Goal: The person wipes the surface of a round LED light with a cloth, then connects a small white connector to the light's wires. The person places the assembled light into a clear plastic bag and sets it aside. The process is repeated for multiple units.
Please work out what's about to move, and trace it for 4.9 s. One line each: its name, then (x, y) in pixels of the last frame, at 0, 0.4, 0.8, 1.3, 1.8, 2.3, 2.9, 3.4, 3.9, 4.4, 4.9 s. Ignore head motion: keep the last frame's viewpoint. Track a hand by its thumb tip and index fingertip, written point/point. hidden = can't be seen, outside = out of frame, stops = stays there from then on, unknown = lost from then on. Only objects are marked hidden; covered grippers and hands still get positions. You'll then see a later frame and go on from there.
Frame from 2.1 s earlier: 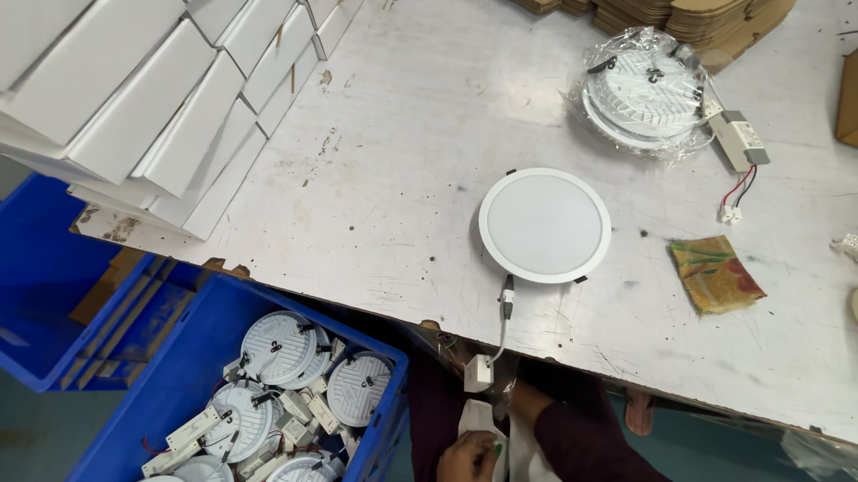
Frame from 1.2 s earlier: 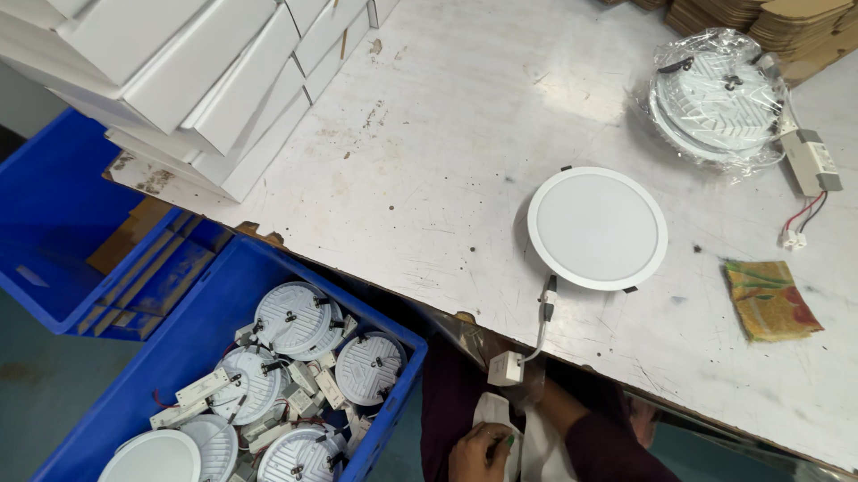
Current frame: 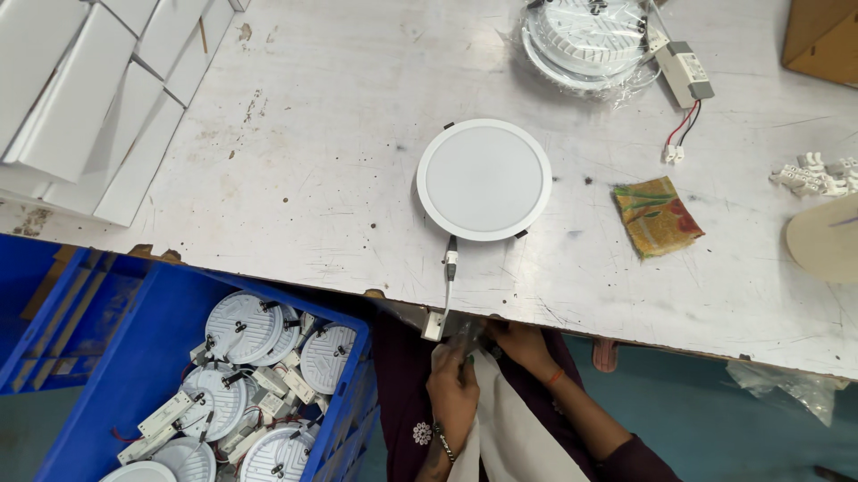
clear plastic bag: (463, 337) (472, 328) (483, 331) (495, 337) (513, 347) (576, 376) (541, 372) (518, 358) (525, 363) (473, 360) (496, 358)
left hand: (469, 359)/(465, 342) (484, 350)/(477, 331) (485, 341)/(481, 326) (488, 343)/(485, 334) (491, 344)/(483, 342) (471, 343)/(469, 339) (472, 338)/(476, 331) (552, 418)/(538, 377) (500, 381)/(504, 375) (495, 341)/(494, 331) (509, 323)/(511, 339)
right hand: (482, 322)/(487, 310) (491, 321)/(496, 320) (506, 321)/(499, 314) (521, 322)/(523, 313) (567, 315)/(566, 303) (625, 359)/(628, 342) (587, 358)/(581, 359) (588, 336)/(572, 326) (544, 393)/(560, 365) (507, 384)/(519, 378) (507, 322)/(515, 325)

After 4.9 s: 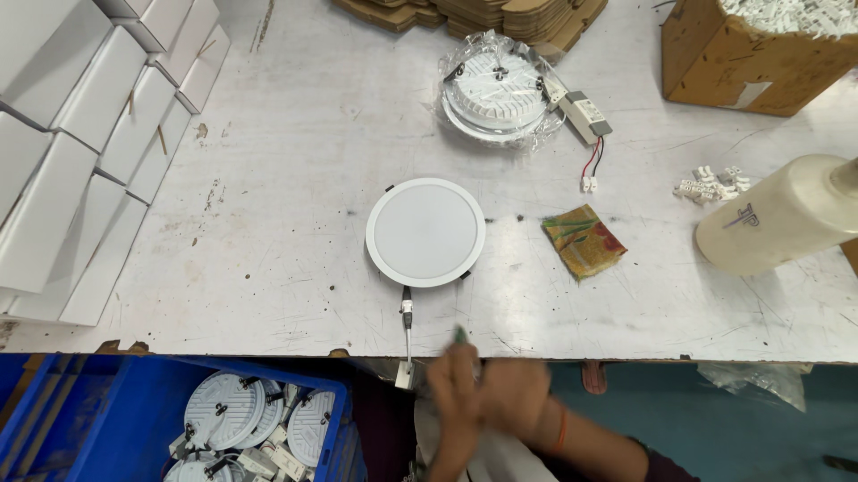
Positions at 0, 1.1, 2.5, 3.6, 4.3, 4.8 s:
round white LED light with wired driver: (425, 232) (425, 232) (429, 227) (459, 277) (474, 285) (470, 256)
clear plastic bag: (469, 395) (467, 358) (276, 299) (384, 163) (415, 178) (423, 168)
left hand: (474, 359)/(481, 374) (478, 382)/(455, 383) (262, 323)/(259, 268) (405, 206)/(436, 136) (382, 229)/(422, 202) (391, 253)/(430, 209)
right hand: (474, 358)/(483, 359) (480, 392)/(505, 373) (451, 282)/(422, 240) (487, 224)/(460, 200) (498, 231)/(484, 171) (508, 207)/(502, 161)

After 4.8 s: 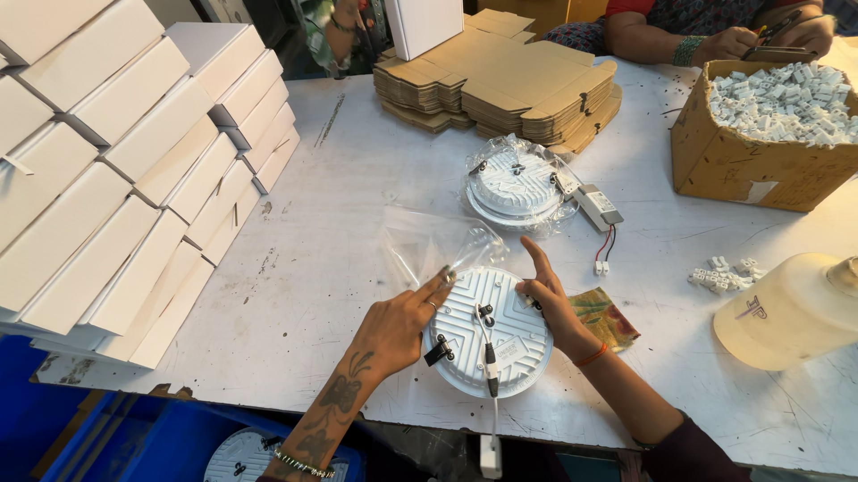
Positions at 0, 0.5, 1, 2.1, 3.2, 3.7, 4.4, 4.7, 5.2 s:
round white LED light with wired driver: (487, 332) (488, 307) (443, 305) (484, 271) (416, 322) (416, 329) (385, 374) (367, 387) (406, 424)
clear plastic bag: (442, 249) (462, 283) (440, 297) (491, 301) (436, 331) (436, 340) (401, 390) (384, 398) (431, 402)
left hand: (409, 324)/(447, 286) (447, 362)/(468, 307) (495, 321)/(508, 259) (459, 358)/(443, 337) (413, 340)/(400, 327) (403, 347)/(389, 336) (358, 402)/(353, 384) (353, 418)/(353, 396) (427, 466)/(435, 458)
right hand: (521, 288)/(518, 245) (531, 277)/(524, 259) (498, 303)/(485, 298) (503, 292)/(507, 279) (479, 325)/(469, 302) (471, 342)/(458, 322) (467, 392)/(486, 328) outside/(422, 412) (486, 430)/(469, 428)

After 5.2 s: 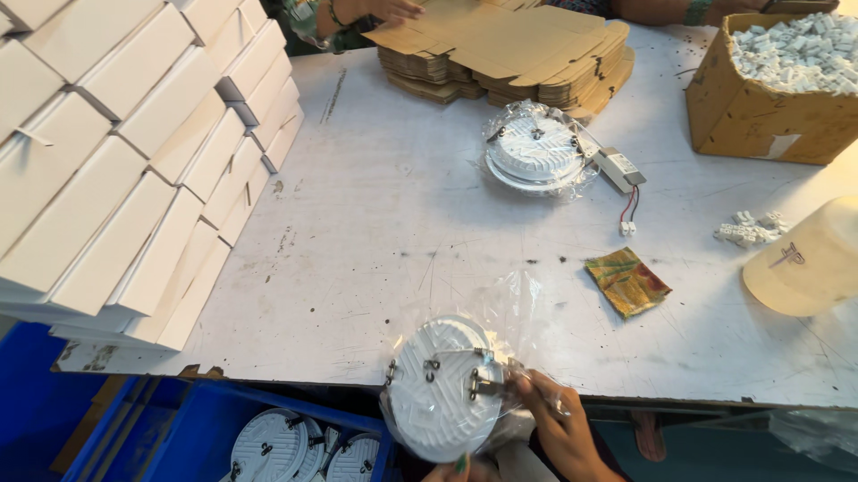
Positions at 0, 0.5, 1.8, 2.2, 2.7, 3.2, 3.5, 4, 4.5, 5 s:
round white LED light with wired driver: (444, 388) (522, 455) (491, 286) (483, 284) (477, 286) (475, 286) (474, 288) (501, 296) (464, 314) (450, 296)
clear plastic bag: (463, 368) (509, 437) (484, 255) (487, 261) (478, 274) (480, 270) (475, 277) (509, 293) (473, 322) (459, 299)
left hand: (461, 431)/(465, 424) (505, 453)/(511, 398) (502, 269)/(469, 243) (495, 258)/(471, 229) (492, 256)/(483, 233) (494, 256)/(483, 239) (493, 258)/(482, 243) (540, 291)/(517, 247) (466, 366)/(476, 357) (445, 277)/(446, 271)
right hand: (525, 389)/(507, 388) (580, 434)/(556, 401) (524, 195)/(515, 207) (509, 202)/(514, 173) (488, 212)/(477, 193) (500, 225)/(510, 221) (489, 252)/(485, 245) (532, 289)/(544, 265) (653, 252)/(658, 224) (695, 241)/(681, 229)

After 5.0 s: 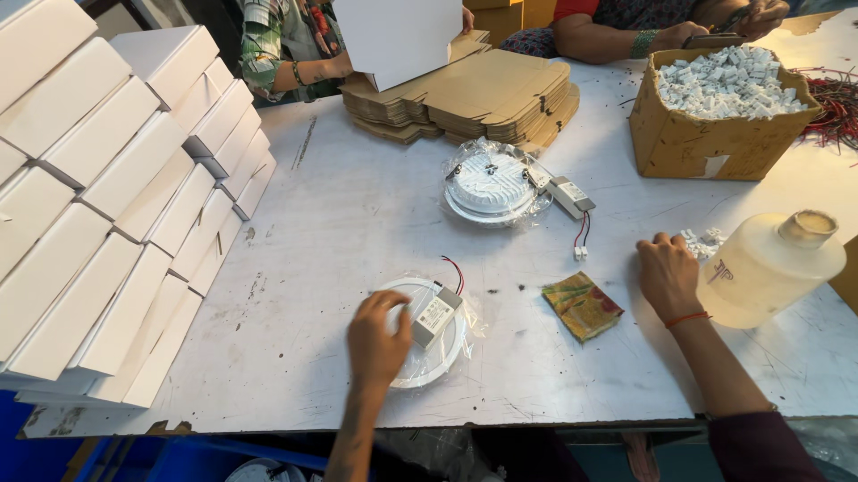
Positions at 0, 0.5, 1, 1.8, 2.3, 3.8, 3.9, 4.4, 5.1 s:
small white wire connector: hidden (518, 273) (514, 299) (516, 300) (517, 302) (513, 292) (513, 290) (514, 292) (512, 299)
left hand: (408, 314)/(408, 308) (491, 302)/(493, 286) (499, 317)/(499, 304) (506, 315)/(503, 311) (500, 312)/(497, 310) (499, 310)/(497, 303) (497, 310)/(497, 301) (483, 299)/(481, 291) (497, 304)/(496, 303)
right hand: (649, 260)/(636, 249) (519, 274)/(505, 269) (510, 294)/(508, 302) (520, 302)/(511, 301) (520, 308)/(515, 300) (514, 302)/(506, 290) (515, 299)/(505, 288) (517, 294)/(505, 287) (515, 305)/(505, 297)

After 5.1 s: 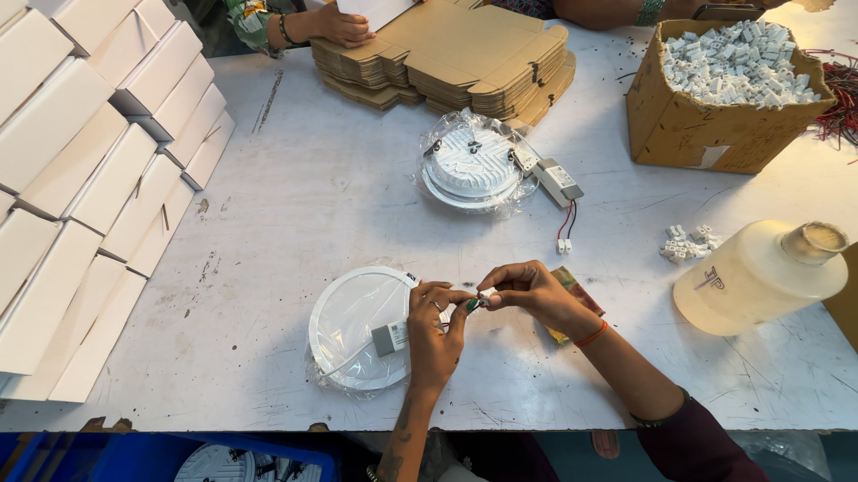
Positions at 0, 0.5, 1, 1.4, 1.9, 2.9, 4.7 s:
round white LED light with wired driver: (371, 328) (371, 328) (371, 328) (373, 319) (336, 209) (272, 155) (272, 155)
clear plastic bag: (373, 332) (373, 332) (373, 332) (372, 324) (335, 214) (270, 159) (270, 159)
left hand: (471, 302)/(471, 300) (471, 309)/(475, 306) (433, 322)/(428, 304) (278, 351)/(276, 341) (300, 343)/(299, 340) (295, 322)/(299, 322) unknown
right hand: (490, 302)/(481, 291) (487, 310)/(481, 305) (487, 292)/(477, 285) (392, 404)/(365, 374) (334, 251)/(302, 237) (398, 346)/(356, 332) (521, 332)/(509, 330)

